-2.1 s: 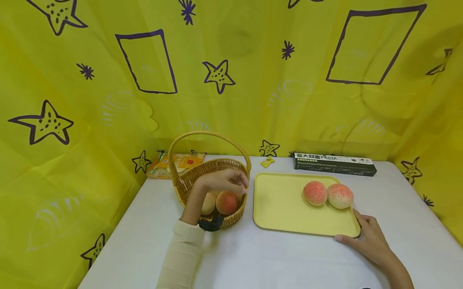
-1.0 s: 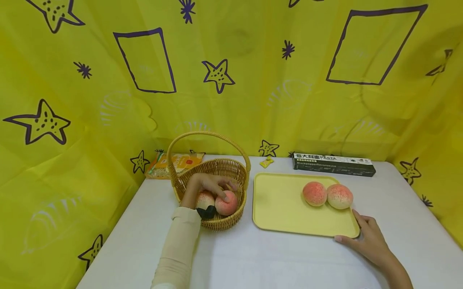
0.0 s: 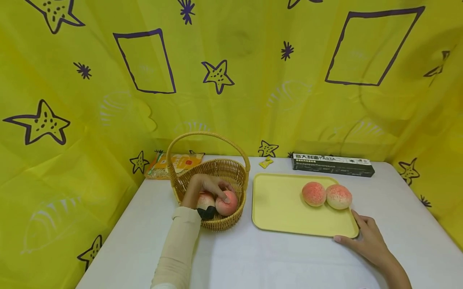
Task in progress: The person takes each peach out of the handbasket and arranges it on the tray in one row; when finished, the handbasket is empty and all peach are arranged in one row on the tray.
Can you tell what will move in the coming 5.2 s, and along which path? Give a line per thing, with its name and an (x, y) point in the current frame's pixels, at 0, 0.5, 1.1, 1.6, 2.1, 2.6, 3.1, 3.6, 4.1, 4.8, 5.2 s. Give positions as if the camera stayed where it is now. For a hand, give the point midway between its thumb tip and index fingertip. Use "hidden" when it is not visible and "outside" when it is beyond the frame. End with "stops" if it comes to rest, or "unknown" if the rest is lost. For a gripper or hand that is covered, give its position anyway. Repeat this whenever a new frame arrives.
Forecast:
pink and cream peach: (226, 203) (227, 202) (229, 197) (229, 191) (227, 187) (226, 185) (226, 183) (232, 183) (241, 188) (272, 194) (286, 198)
left hand: (235, 200) (236, 201) (236, 193) (235, 186) (234, 182) (232, 178) (235, 179) (240, 184) (249, 190) (279, 193) (291, 196)

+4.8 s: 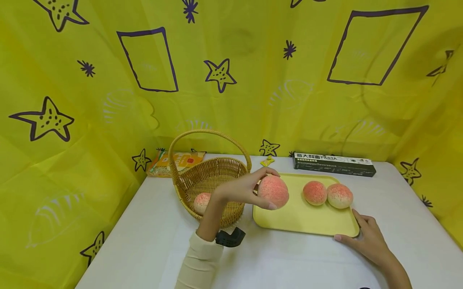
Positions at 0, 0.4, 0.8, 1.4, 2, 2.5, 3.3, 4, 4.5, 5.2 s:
pink and cream peach: (273, 193) (287, 197) (288, 197) (286, 199) (288, 193) (291, 191) stops
left hand: (280, 192) (292, 195) (294, 195) (291, 197) (295, 191) (298, 189) (299, 189) (297, 188) (295, 189) (290, 191)

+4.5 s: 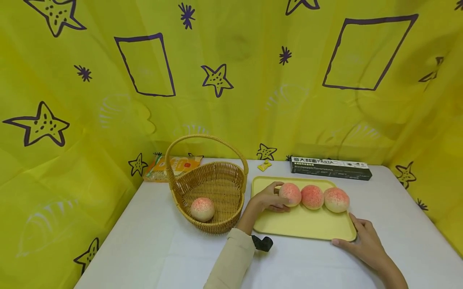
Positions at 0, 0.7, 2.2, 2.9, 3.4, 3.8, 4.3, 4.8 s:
left hand: (292, 192) (287, 195) (245, 191) (222, 187) (219, 197) (216, 200) stops

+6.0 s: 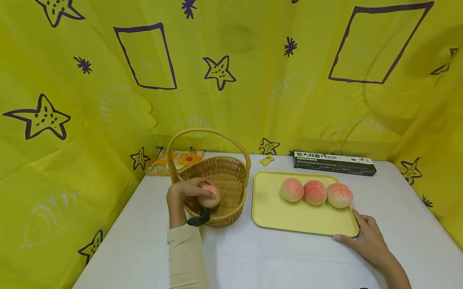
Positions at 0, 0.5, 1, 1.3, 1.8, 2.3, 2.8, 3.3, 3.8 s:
pink and cream peach: (209, 196) (214, 191) (223, 189) (228, 190) (238, 193) (252, 197) (263, 196) (270, 194) (273, 188)
left hand: (218, 192) (224, 188) (233, 187) (236, 189) (245, 192) (257, 195) (270, 194) (278, 192) (280, 186)

